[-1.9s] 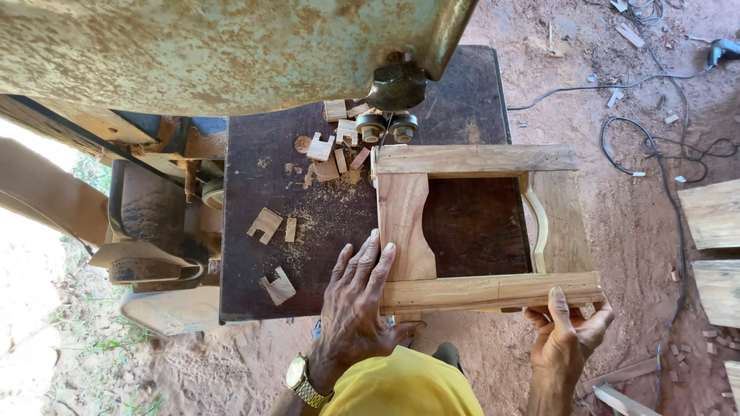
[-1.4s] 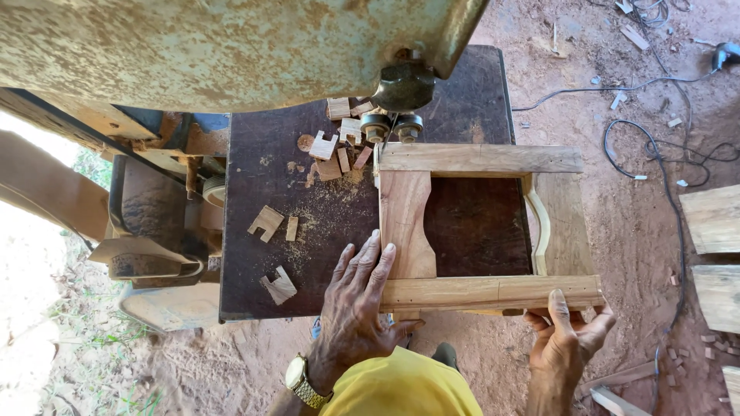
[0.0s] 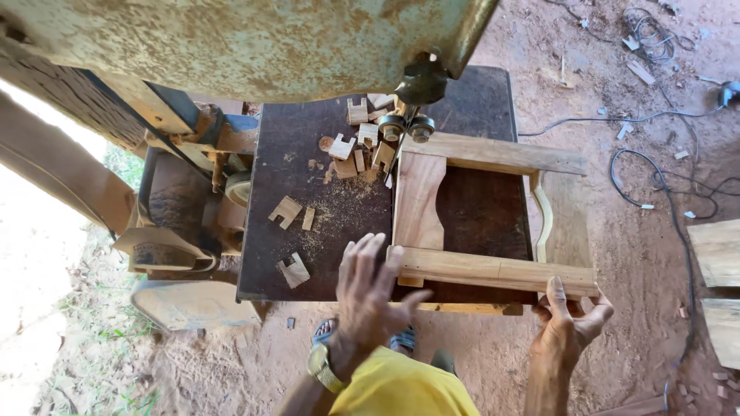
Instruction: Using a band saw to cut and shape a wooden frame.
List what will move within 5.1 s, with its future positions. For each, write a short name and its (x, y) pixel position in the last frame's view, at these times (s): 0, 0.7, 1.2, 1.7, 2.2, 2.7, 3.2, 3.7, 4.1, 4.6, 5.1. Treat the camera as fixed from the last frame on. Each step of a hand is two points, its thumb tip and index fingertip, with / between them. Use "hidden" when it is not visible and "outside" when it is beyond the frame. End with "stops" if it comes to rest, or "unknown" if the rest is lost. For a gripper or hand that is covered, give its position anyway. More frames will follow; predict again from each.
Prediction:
wooden frame with curved rails: (491, 216) (484, 173) (484, 165) (487, 153) (486, 148) (483, 148) (484, 144) stops
left hand: (439, 294)/(410, 247) (492, 240)/(496, 199) (495, 228)/(495, 194) (496, 216)/(494, 182) (494, 214)/(492, 178) (493, 210)/(491, 174) (494, 209)/(491, 173) (494, 208)/(492, 172) (494, 207)/(492, 171) stops
right hand: (556, 283)/(587, 288) (561, 232)/(582, 236) (559, 222)/(581, 224) (562, 206)/(581, 210) (559, 204)/(576, 207) (561, 199)/(578, 202) (560, 198)/(580, 202) (561, 196)/(578, 200) stops

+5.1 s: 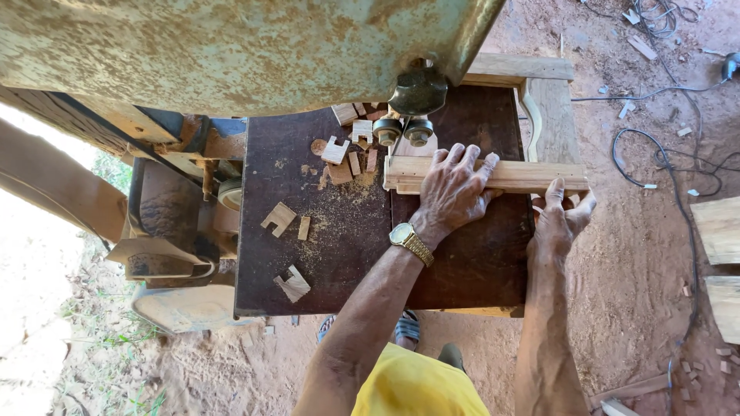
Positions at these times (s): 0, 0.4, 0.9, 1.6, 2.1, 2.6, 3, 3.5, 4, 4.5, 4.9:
wooden frame with curved rails: (486, 125) (485, 124) (485, 123) (484, 118) (489, 116) (506, 184) (511, 302) (486, 324) (484, 302) (470, 302) (481, 300)
left hand: (492, 192)/(491, 154) (493, 191)/(491, 154) (492, 190)/(490, 153) (490, 185)/(489, 148) (492, 183)/(490, 145) (548, 271)/(518, 231) (526, 381)/(481, 344) (459, 356)/(406, 288) (438, 324)/(422, 263) (412, 314)/(402, 261) (432, 321)/(412, 267)
right hand: (565, 177)/(585, 182) (564, 178)/(585, 181) (563, 175)/(582, 179) (562, 170)/(579, 174) (563, 169)/(580, 176) (607, 247)/(603, 245) (641, 333)/(623, 325) (560, 392)/(574, 347) (547, 374)/(567, 349) (528, 402)/(547, 367) (549, 379)/(558, 353)

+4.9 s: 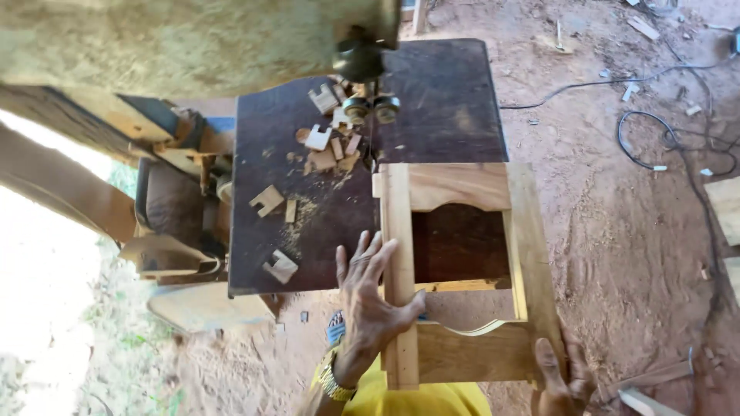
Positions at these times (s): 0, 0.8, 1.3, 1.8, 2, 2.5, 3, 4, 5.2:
wooden frame with curved rails: (467, 273) (459, 259) (458, 257) (458, 255) (458, 255) (458, 252) (457, 248) (457, 241) (455, 230)
left hand: (418, 293)/(394, 241) (413, 284)/(391, 236) (412, 281)/(390, 234) (412, 279)/(390, 233) (412, 279)/(390, 233) (411, 278)/(391, 231) (413, 271)/(391, 227) (411, 263)/(388, 220) (408, 252)/(383, 215)
right hand: (543, 349)/(552, 324) (541, 333)/(550, 304) (542, 328)/(552, 300) (542, 325)/(552, 297) (543, 324)/(552, 296) (541, 321)/(551, 295) (538, 314)/(550, 288) (537, 307)/(549, 280) (532, 293)/(545, 271)

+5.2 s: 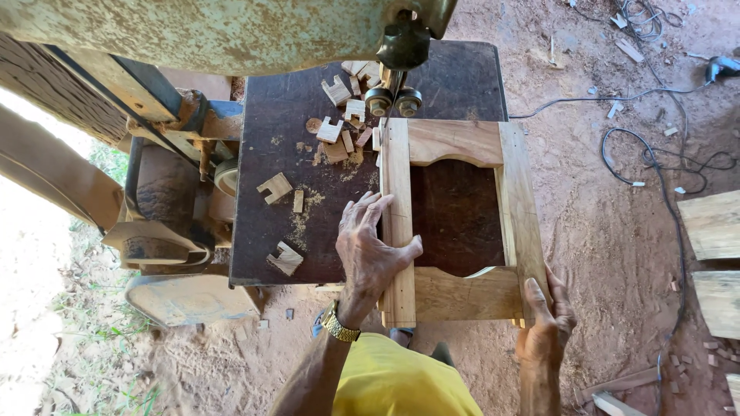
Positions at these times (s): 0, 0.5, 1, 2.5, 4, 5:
wooden frame with curved rails: (460, 220) (462, 209) (461, 196) (456, 122) (458, 104) (459, 98)
left hand: (414, 238)/(392, 199) (430, 237)/(393, 200) (506, 287)/(486, 242) (496, 193)/(486, 154) (498, 180)/(487, 142) (498, 174)/(487, 138)
right hand: (530, 287)/(544, 266) (532, 282)/(545, 261) (529, 254)/(539, 246) (520, 193)/(540, 173) (521, 180)/(542, 158) (522, 173)/(542, 153)

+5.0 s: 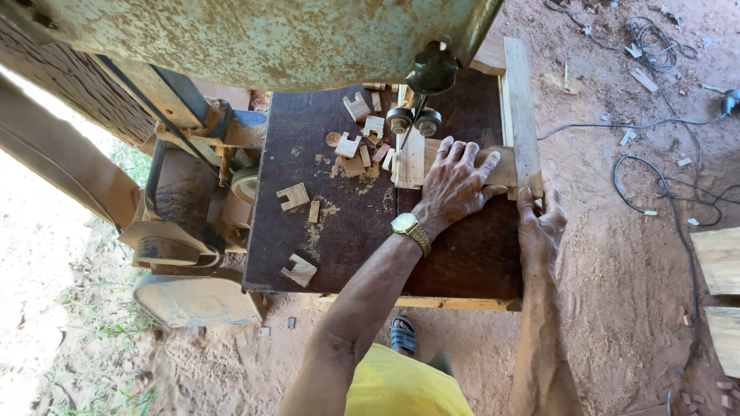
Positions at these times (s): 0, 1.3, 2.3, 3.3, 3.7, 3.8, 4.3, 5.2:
wooden frame with curved rails: (467, 116) (467, 117) (493, 291) (481, 279) (479, 274) stops
left hand: (502, 191)/(493, 155) (504, 202)/(497, 160) (429, 380)/(421, 318) (400, 361)/(394, 294) (399, 358)/(393, 291) (399, 357)/(393, 290) stops
right hand: (524, 191)/(544, 173) (530, 187)/(542, 180) (584, 332)/(575, 324) (546, 351)/(574, 345) (548, 347)/(576, 340) (547, 347)/(575, 341) (547, 342)/(576, 336) (547, 338)/(575, 333)

